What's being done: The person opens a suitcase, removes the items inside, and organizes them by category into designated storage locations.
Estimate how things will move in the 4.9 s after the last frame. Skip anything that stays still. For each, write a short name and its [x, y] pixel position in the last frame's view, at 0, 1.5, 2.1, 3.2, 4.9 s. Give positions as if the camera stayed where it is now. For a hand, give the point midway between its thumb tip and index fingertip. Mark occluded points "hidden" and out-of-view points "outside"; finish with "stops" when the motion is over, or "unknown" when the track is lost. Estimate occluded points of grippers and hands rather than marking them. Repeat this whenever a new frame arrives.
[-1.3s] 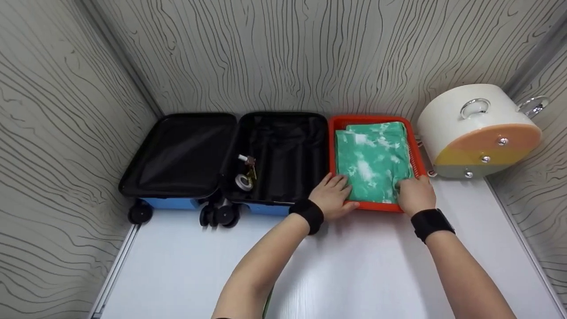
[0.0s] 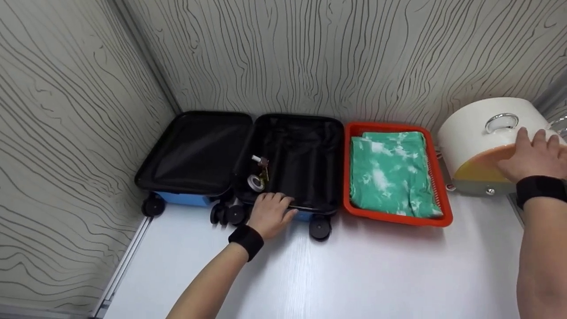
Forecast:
white round drawer organizer: [494, 144] [493, 159] [500, 176] [515, 198] [502, 288]
right hand: [523, 153] [525, 167] [535, 186] [536, 193] [497, 231]

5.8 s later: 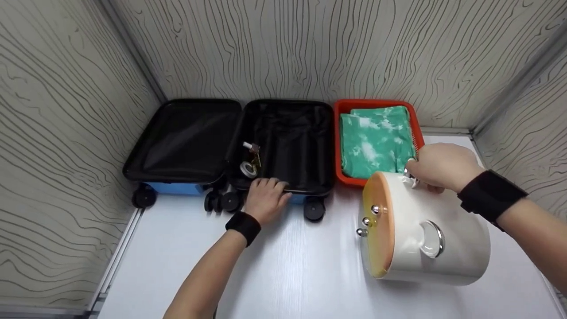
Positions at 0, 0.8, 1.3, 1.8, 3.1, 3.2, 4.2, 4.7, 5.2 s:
white round drawer organizer: [424, 228] [419, 229] [423, 229] [434, 230] stops
orange drawer: [384, 219] [384, 219] [384, 219] [384, 219] [387, 229] [385, 229] [393, 230] stops
left hand: [295, 196] [295, 197] [295, 197] [304, 194] [366, 221] [363, 221] [277, 169] [260, 173] [262, 180]
right hand: [427, 182] [435, 188] [438, 216] [452, 216] stops

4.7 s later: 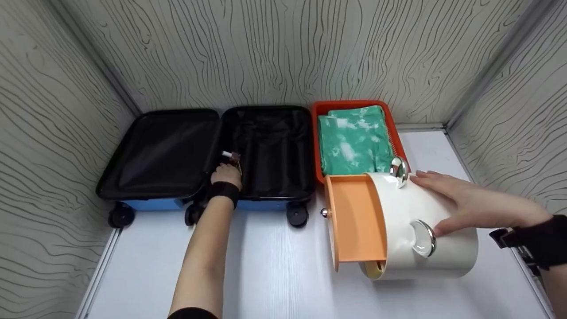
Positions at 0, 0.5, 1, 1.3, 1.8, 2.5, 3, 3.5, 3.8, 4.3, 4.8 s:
orange drawer: [356, 220] [356, 220] [356, 220] [356, 220] [356, 220] [356, 220] [356, 220] [355, 222] [360, 221] [372, 221] [373, 221]
small round cosmetic jar: hidden hidden [278, 157] [342, 179] [363, 217] [363, 219] [363, 220] [363, 220] [363, 220] hidden hidden
left hand: [241, 181] [243, 188] [287, 168] [350, 186] [366, 226] [376, 219] [332, 207] [338, 222] [351, 220] [373, 220] [373, 222]

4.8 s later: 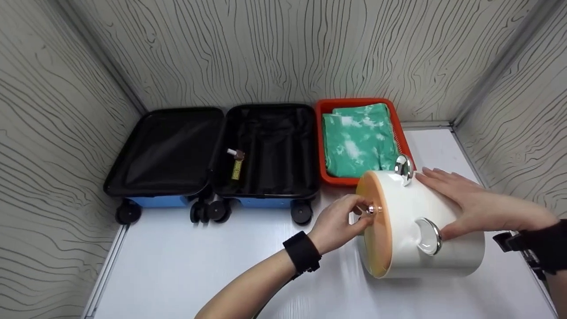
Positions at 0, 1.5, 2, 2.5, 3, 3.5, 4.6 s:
yellow drawer: [369, 243] [362, 226] [352, 224] stops
left hand: [378, 220] [357, 230] [335, 231] [331, 230] [287, 188] [256, 169] [250, 181]

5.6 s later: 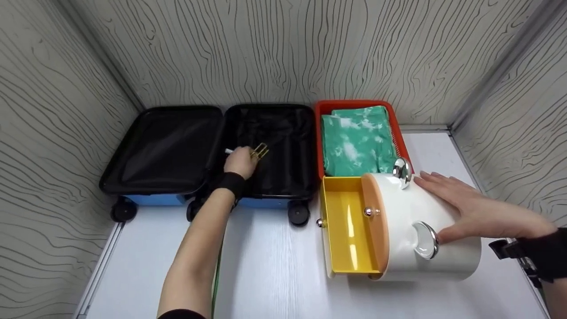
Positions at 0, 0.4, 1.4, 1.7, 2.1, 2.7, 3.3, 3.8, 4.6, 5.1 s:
yellow drawer: [347, 226] [347, 226] [347, 226] [347, 226] [347, 226] [348, 226] [347, 226] [354, 226] [366, 230] [367, 229]
gold and black lipstick: [259, 152] [334, 177] [353, 229] [354, 229] [352, 228] [352, 228] [352, 228] [352, 228] hidden hidden
left hand: [264, 164] [335, 183] [349, 231] [352, 234] [347, 213] [328, 233] [330, 232] [341, 232] [368, 233] [361, 235]

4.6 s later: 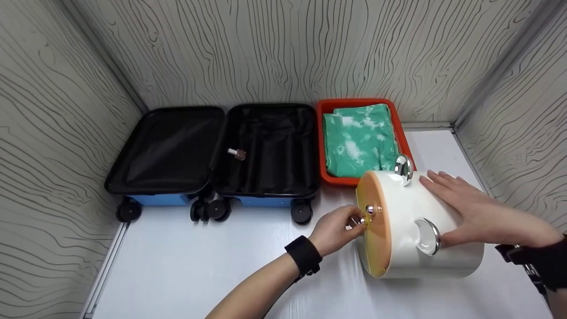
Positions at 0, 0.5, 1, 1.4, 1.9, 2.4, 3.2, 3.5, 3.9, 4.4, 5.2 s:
gray-green drawer: [361, 246] [361, 246] [360, 239] [363, 239] [357, 233] [344, 232] stops
left hand: [370, 231] [363, 233] [363, 239] [364, 239] [349, 238] [328, 240] [290, 188] [277, 180] [253, 168] stops

